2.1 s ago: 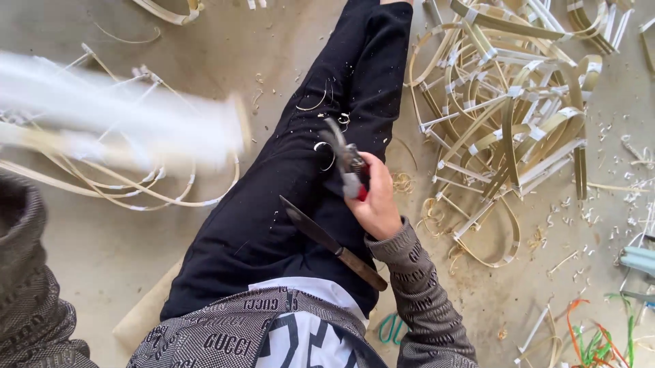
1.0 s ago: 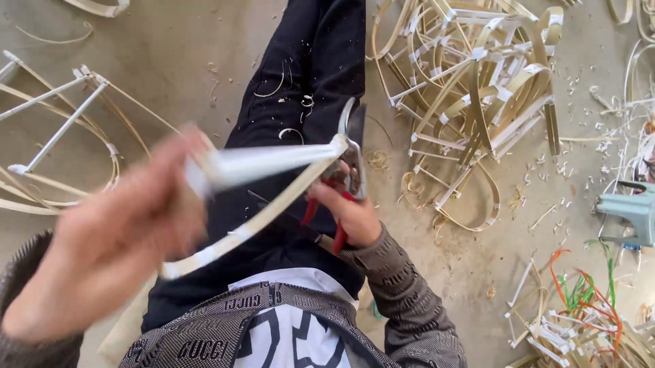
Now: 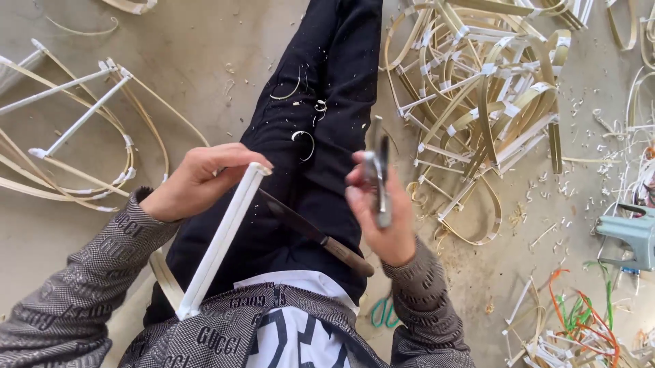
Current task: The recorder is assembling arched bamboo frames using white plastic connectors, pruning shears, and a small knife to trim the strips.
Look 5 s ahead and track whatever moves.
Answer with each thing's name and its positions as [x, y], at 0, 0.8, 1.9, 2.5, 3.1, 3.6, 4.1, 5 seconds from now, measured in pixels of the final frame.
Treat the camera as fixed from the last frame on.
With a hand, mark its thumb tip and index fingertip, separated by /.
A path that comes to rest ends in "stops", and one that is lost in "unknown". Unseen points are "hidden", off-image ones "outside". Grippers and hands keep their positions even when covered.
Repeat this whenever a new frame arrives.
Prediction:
red-handled pruning shears: [379, 184] [337, 162] [309, 172] stops
wooden-handled knife: [320, 238] [320, 238] [320, 238] [313, 213] [311, 258] [287, 282] [305, 265] [275, 286]
arched bamboo frame with white crossbar: [200, 245] [239, 192] [352, 180] [290, 186] [349, 246] [332, 255] [274, 284] [275, 290]
left hand: [251, 176]/[267, 167] [227, 109]/[240, 90] [265, 205]/[284, 183] [233, 215]/[255, 208] [251, 224]/[270, 237] [249, 235]/[269, 241] [202, 277]/[212, 280] [219, 277]/[235, 270]
right hand: [356, 191]/[363, 158] [323, 181]/[346, 136] [357, 229]/[327, 212] [308, 225]/[301, 204] [296, 232]/[288, 211] [273, 256]/[269, 223] [294, 240]/[285, 228] [270, 257]/[260, 243]

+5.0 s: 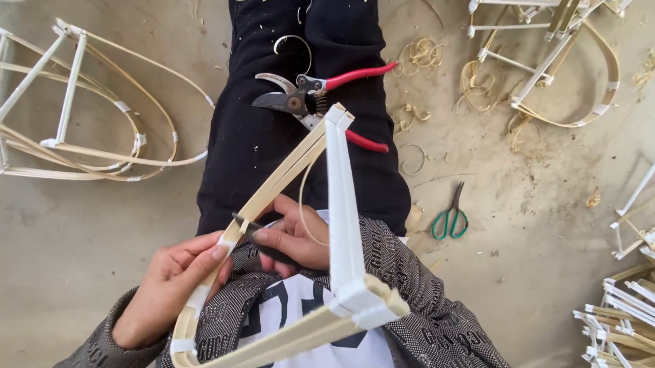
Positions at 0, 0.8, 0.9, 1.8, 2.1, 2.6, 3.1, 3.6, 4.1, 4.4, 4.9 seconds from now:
wooden-handled knife: [281, 256] [273, 243] [255, 230] [291, 224] [311, 222] [344, 219] [379, 216] [358, 261] [330, 231] [298, 231] [284, 240]
arched bamboo frame with white crossbar: [287, 256] [251, 292] [245, 293] [191, 246] [253, 268] [226, 173] [216, 74] [221, 181] [217, 179] [309, 202] [283, 231]
left hand: [220, 255]/[241, 241] [201, 271]/[221, 256] [216, 260]/[238, 241] [209, 240]/[230, 237] [224, 220]/[250, 204] [230, 154]/[256, 181] [49, 94]/[26, 43] [105, 80]/[104, 32] [241, 175]/[257, 151] [249, 191]/[269, 180] [224, 226]/[244, 214]
right hand: [264, 231]/[255, 213] [275, 235]/[259, 207] [272, 235]/[256, 210] [278, 240]/[284, 194] [276, 211]/[272, 167] [321, 129]/[296, 90] [358, 157]/[355, 107] [305, 216]/[290, 198] [282, 181]/[266, 163] [270, 205]/[265, 174] [257, 224]/[242, 209]

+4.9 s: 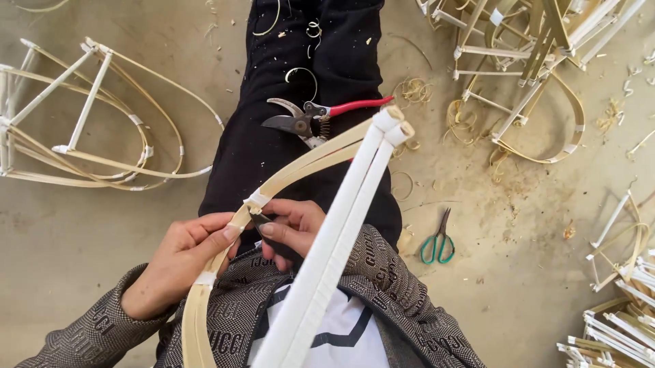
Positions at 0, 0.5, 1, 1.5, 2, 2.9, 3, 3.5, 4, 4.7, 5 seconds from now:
wooden-handled knife: [287, 248] [280, 247] [281, 229] [316, 226] [353, 224] [372, 223] [388, 211] [310, 261] [278, 240] [287, 246] [278, 247]
arched bamboo frame with white crossbar: [287, 240] [286, 235] [294, 219] [162, 116] [176, 171] [267, 242] [294, 216] [311, 185] [318, 216] [381, 245] [377, 258]
left hand: [232, 231]/[251, 223] [234, 233]/[252, 223] [240, 229]/[259, 218] [243, 193]/[269, 184] [249, 168]/[280, 160] [237, 193]/[266, 193] [231, 198]/[260, 192] [255, 178]/[280, 161] [254, 174]/[282, 181] [260, 181]/[282, 181] [249, 196]/[274, 197]
right hand: [264, 230]/[249, 217] [265, 232]/[253, 216] [276, 251]/[276, 203] [295, 184]/[280, 153] [323, 166]/[307, 131] [351, 161]/[335, 139] [373, 146]/[362, 116] [291, 224]/[270, 203] [274, 240]/[272, 185] [280, 240]/[271, 193] [277, 248]/[270, 208]

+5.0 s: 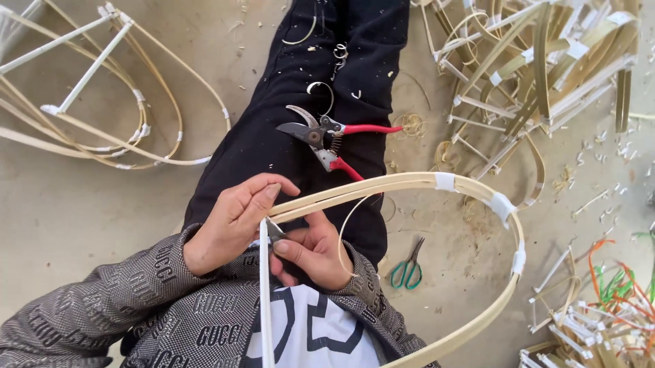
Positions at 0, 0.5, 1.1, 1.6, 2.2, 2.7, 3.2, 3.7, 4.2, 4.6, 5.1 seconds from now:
wooden-handled knife: [285, 245] [287, 253] [320, 257] [296, 263] [288, 252] [293, 224] [329, 230] [361, 236] [354, 254] [347, 259] [310, 250]
arched bamboo frame with white crossbar: [384, 271] [381, 267] [311, 278] [266, 287] [247, 301] [246, 276] [203, 143] [259, 249] [210, 244] [235, 268] [248, 273]
left hand: [273, 190]/[293, 197] [264, 196]/[284, 202] [210, 239]/[231, 248] [249, 246]/[277, 234] [219, 276]/[245, 254] [234, 239]/[258, 225] [279, 194]/[301, 189] [255, 217]/[275, 202] [272, 194]/[298, 184] [278, 196]/[300, 183] [276, 201]/[295, 196]
right hand: [285, 246]/[283, 206] [295, 241]/[293, 200] [312, 231]/[310, 209] [280, 243]/[273, 217] [280, 246]/[277, 224] [279, 236]/[293, 193] [324, 166]/[323, 134] [346, 180]/[325, 160] [332, 201]/[308, 174] [328, 206]/[305, 186] [295, 218]/[286, 182]

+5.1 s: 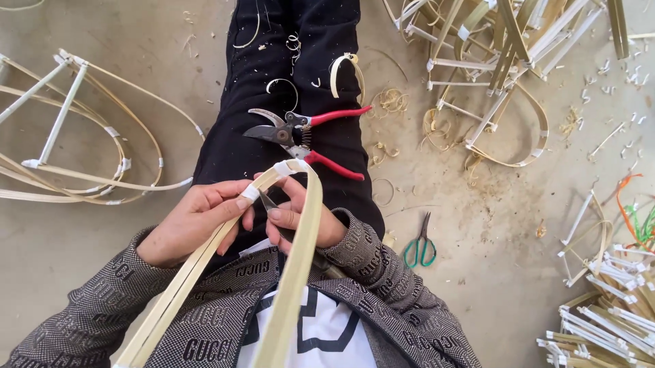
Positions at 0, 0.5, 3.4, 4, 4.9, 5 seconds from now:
wooden-handled knife: [297, 240] [294, 249] [256, 89] [295, 212] stops
arched bamboo frame with white crossbar: [235, 276] [229, 276] hidden [333, 50] [488, 13] [488, 13]
arched bamboo frame with white crossbar: [113, 138] [113, 138] [113, 138] [113, 138] [74, 151] [52, 193]
left hand: [246, 199]/[268, 190] [243, 204]/[264, 199] [194, 107]/[190, 97] [179, 141]/[159, 105] outside outside
right hand: [272, 212]/[259, 178] [267, 218]/[261, 190] [236, 110]/[236, 59] [402, 89]/[376, 90] [303, 173]/[280, 110] [305, 169]/[283, 113]

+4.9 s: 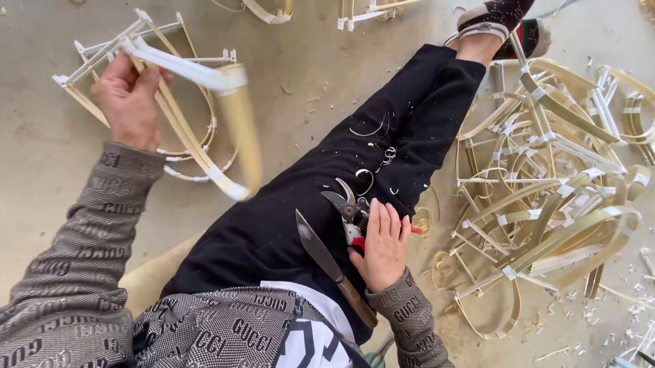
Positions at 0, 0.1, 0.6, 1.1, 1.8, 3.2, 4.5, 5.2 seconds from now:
red-handled pruning shears: [358, 217] [355, 218] [506, 268] [400, 233] [373, 222] [355, 201] stops
arched bamboo frame with white crossbar: [194, 118] [162, 138] [269, 276] [323, 184] [309, 287] [320, 296] [445, 191] [562, 231]
arched bamboo frame with white crossbar: [184, 112] [184, 112] [184, 112] [184, 112] [184, 112] [184, 112] [184, 112] [195, 86]
left hand: [157, 63]/[153, 47] [182, 67]/[182, 52] [325, 209]/[345, 199] [293, 114]/[312, 84] [349, 233]/[371, 209] [356, 227]/[373, 219] [286, 142]/[301, 105] [233, 128]/[235, 111]
right hand: [353, 249]/[376, 200] [356, 247]/[373, 202] [506, 258]/[481, 223] [377, 258]/[388, 212] [352, 234]/[359, 206] [367, 221]/[393, 215] [427, 249]/[428, 228] [352, 239]/[354, 213]

